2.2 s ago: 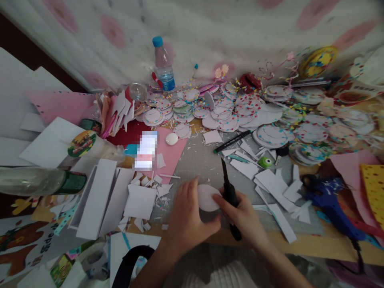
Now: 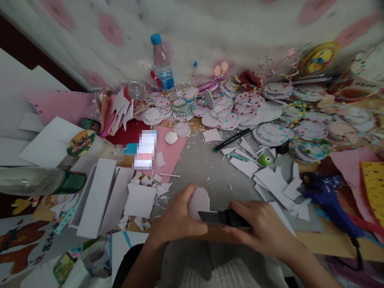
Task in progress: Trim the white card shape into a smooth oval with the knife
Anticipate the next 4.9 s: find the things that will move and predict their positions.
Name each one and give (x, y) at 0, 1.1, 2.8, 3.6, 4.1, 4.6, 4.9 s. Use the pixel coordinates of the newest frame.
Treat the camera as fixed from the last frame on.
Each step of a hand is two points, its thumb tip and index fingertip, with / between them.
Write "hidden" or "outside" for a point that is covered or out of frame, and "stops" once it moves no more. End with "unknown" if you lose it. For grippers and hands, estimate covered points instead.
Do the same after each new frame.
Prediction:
white oval card: (199, 203) (199, 205) hidden (195, 191) stops
black utility knife: (229, 218) (226, 219) (255, 186) (267, 192) (256, 191) (232, 188) (227, 186)
right hand: (223, 226)/(236, 223) (220, 229)/(234, 225) (245, 185)/(248, 191) (246, 191)/(244, 190) (239, 199)/(239, 191) (229, 198)/(229, 188) (226, 195)/(228, 184)

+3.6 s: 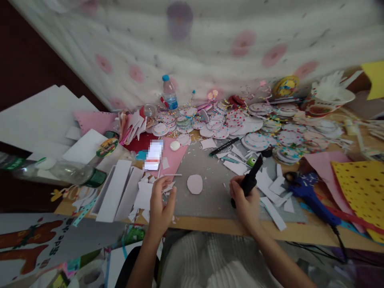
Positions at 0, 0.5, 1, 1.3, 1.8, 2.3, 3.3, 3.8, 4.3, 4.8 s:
black utility knife: (249, 181) (242, 182) (224, 182) (220, 182) stops
long white card strip: (114, 190) (114, 190) (114, 190) (113, 188) (118, 187) (134, 184) (180, 171) stops
short white card strip: hidden hidden hidden hidden hidden hidden (119, 185) (116, 179) (193, 168) (193, 168)
shallow white box: (122, 193) (122, 193) (122, 193) (122, 193) (122, 193) (122, 193) (122, 193) (122, 193) (111, 192) (129, 179)
left hand: (173, 188)/(171, 178) (166, 213)/(167, 205) (151, 191)/(151, 183) (130, 192)/(121, 184) (124, 190)/(111, 181) (135, 179)/(137, 177) (111, 196)/(108, 190) (114, 172)/(112, 172) (144, 169)/(137, 161) (134, 189)/(132, 186)
right hand: (233, 181)/(233, 182) (229, 189)/(229, 183) (222, 191)/(222, 182) (219, 189)/(221, 180) (219, 188)/(222, 179) (219, 188)/(222, 180) (217, 191)/(219, 179) stops

